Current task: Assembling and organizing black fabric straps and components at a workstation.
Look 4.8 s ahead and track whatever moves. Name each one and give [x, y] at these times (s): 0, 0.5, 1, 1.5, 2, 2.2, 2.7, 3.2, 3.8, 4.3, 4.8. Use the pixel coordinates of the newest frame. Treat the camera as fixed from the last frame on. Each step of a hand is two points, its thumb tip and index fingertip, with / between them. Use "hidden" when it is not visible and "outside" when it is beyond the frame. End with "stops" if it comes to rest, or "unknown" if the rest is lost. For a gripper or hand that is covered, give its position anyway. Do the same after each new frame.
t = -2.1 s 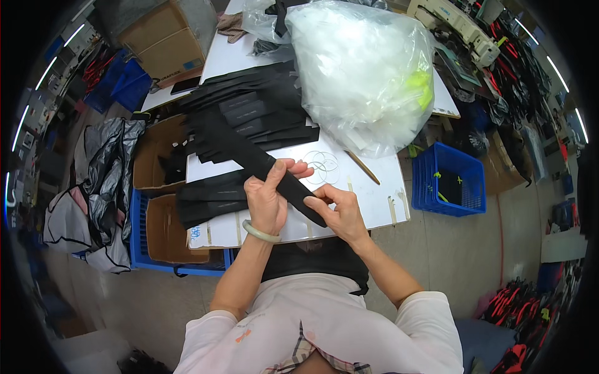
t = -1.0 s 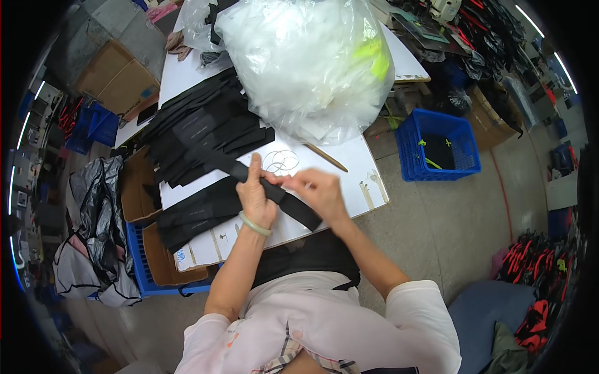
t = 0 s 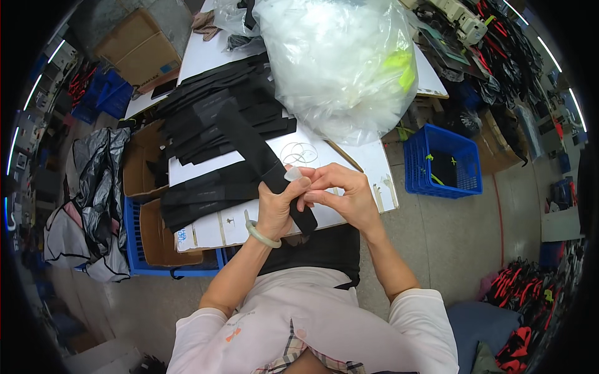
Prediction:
black fabric strap: [272, 174] [253, 179] [253, 180] [249, 179] [254, 180] [262, 180] [256, 189] [249, 177] [316, 210] [312, 211] [312, 212]
translucent white insert strip: [297, 178] [285, 182] [281, 200] [283, 196] [275, 195] [278, 200] hidden hidden hidden hidden hidden
left hand: [306, 178]/[310, 173] [296, 182]/[290, 180] [227, 140]/[250, 161] [214, 147]/[241, 160] [226, 144]/[250, 158] [237, 144]/[261, 159] [226, 152]/[255, 166] [258, 188]/[291, 170] [315, 241]/[325, 215] [318, 228]/[329, 210] [322, 231]/[329, 211]
right hand: [310, 194]/[313, 190] [289, 199]/[295, 193] [295, 209]/[305, 205] [296, 208]/[307, 198] [284, 199]/[285, 190] [288, 200]/[289, 190] [284, 230]/[283, 205] [300, 219]/[302, 211] [342, 219]/[339, 203] [346, 224]/[342, 208] [348, 224]/[343, 209]

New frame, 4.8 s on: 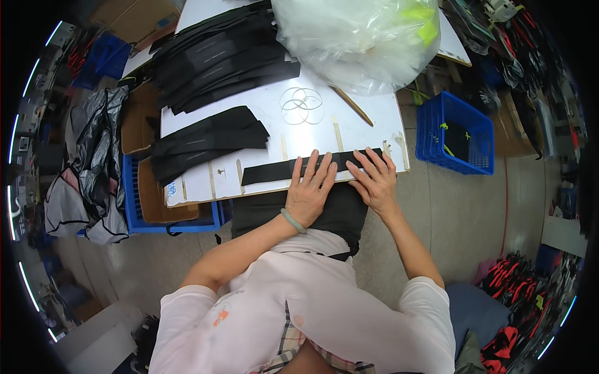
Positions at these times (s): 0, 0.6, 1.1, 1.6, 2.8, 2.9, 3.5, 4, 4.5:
black fabric strap: [314, 165] [312, 166] [319, 165] [317, 167] [206, 136] [204, 137] hidden hidden hidden
black fabric strap: hidden hidden hidden hidden [234, 89] [236, 89] [250, 84] [280, 115] [286, 116]
left hand: [323, 187]/[333, 166] [325, 188]/[338, 166] [337, 187]/[346, 166] [322, 188]/[339, 166] [224, 149]/[218, 123] [224, 149]/[217, 122] [252, 92]/[272, 84] [280, 99]/[294, 98] [273, 87]/[290, 102]
right hand: [353, 182]/[349, 164] [353, 181]/[349, 163] [280, 176]/[278, 163] [369, 155]/[377, 145] [260, 83]/[256, 78] [258, 80]/[254, 76] [289, 119]/[303, 102] [303, 141]/[312, 146] [305, 141]/[315, 130]

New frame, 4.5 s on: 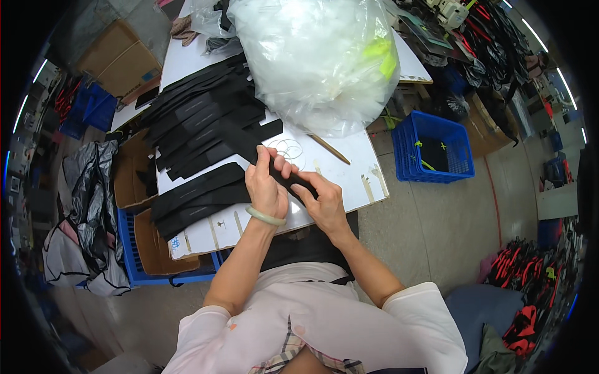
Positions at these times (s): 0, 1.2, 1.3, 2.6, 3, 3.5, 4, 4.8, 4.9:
black fabric strap: [273, 168] [288, 115] [283, 105] [270, 143] [275, 159] [260, 164] [262, 169] [248, 174] [244, 171]
translucent white insert strip: hidden hidden hidden [309, 124] [298, 152] [294, 170] [298, 177] [297, 194] [288, 192]
left hand: [259, 145]/[275, 156] [300, 99]/[288, 85] [296, 91]/[282, 74] [280, 121]/[282, 119] [300, 155]/[303, 145] [289, 177]/[296, 159] [289, 168]/[287, 170] [229, 144]/[248, 161] [222, 141]/[241, 157]
right hand: [293, 188]/[300, 177] [323, 115]/[330, 107] [320, 110]/[325, 102] [325, 136]/[330, 133] [300, 172]/[305, 162] [310, 179]/[306, 174] [293, 193]/[307, 181] [293, 203]/[307, 196] [299, 207]/[309, 198]

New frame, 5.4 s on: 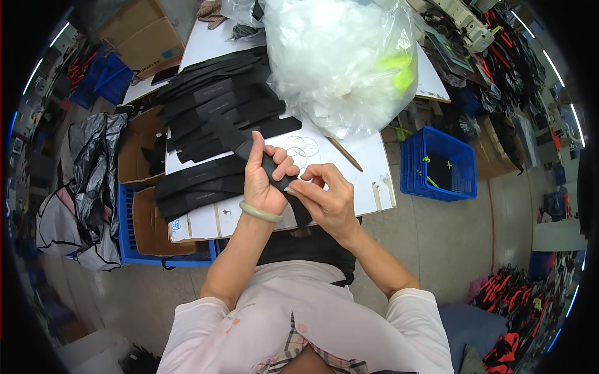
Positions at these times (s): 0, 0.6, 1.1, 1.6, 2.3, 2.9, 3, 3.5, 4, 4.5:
black fabric strap: [269, 166] [266, 166] [278, 176] [321, 201] [320, 207] stops
left hand: [251, 133]/[267, 152] [250, 134]/[266, 153] [289, 173]/[324, 172] [314, 234]/[315, 213] [319, 232]/[330, 207] [321, 226]/[336, 206] stops
right hand: [294, 195]/[295, 183] [289, 207]/[289, 186] [320, 203]/[320, 194] [340, 203]/[342, 198] [344, 222]/[343, 206] stops

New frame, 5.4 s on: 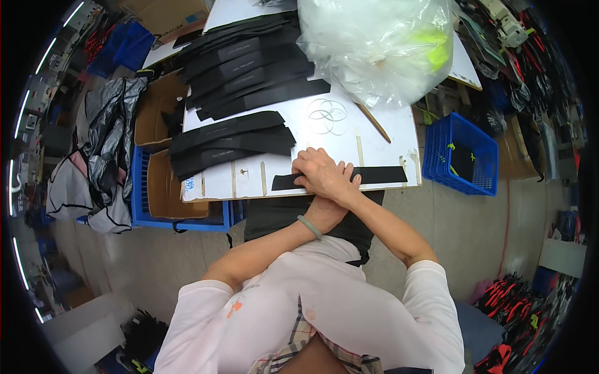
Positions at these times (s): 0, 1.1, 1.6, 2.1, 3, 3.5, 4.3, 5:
black fabric strap: [339, 178] [334, 178] [314, 194] [220, 140] hidden hidden hidden hidden
stack of black fabric straps: [230, 142] [230, 142] [230, 142] [223, 146] [216, 183] [144, 196] [210, 185] [176, 172]
left hand: [351, 195]/[359, 175] [350, 202]/[356, 178] [343, 207]/[352, 191] [259, 144]/[246, 125] [216, 182]/[220, 172] [140, 191]/[141, 188] [209, 204]/[210, 213] [225, 142]/[230, 137]
right hand: [299, 180]/[299, 173] [283, 180]/[288, 177] [344, 147]/[342, 146] [236, 120]/[235, 115] [216, 173]/[225, 174] [193, 167]/[197, 157] [232, 197]/[228, 171] [279, 100]/[278, 88]

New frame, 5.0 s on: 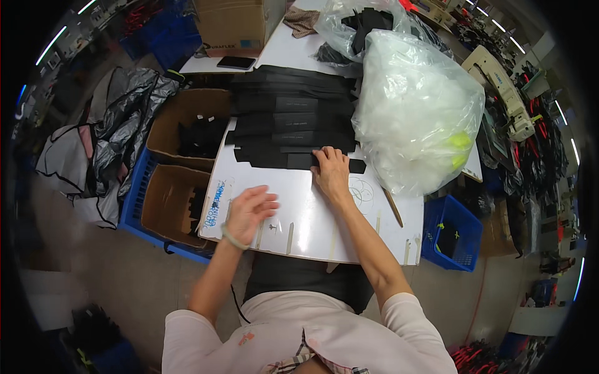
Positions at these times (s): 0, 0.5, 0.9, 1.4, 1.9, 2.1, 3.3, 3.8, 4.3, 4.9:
black fabric strap: [305, 162] [293, 187] [310, 212] [323, 198] [321, 196] [325, 203] stops
translucent white insert strip: hidden hidden hidden hidden hidden hidden [345, 197] [350, 211] [345, 230] [345, 223]
left hand: [258, 192]/[262, 187] [287, 173]/[297, 166] [314, 188]/[325, 192] [315, 164]/[327, 182] [330, 162]/[324, 184] [335, 176]/[329, 197] [345, 205]/[349, 197] [352, 204]/[349, 204] [321, 160]/[328, 182] [318, 157]/[325, 180]
right hand: [315, 165]/[318, 153] [308, 199]/[311, 197] [327, 229]/[327, 239] [334, 233]/[352, 220] [377, 190]/[380, 187] [395, 166]/[398, 164] [352, 224]/[357, 219] [346, 217]/[354, 213] [344, 240]/[358, 238] [345, 233]/[355, 229]

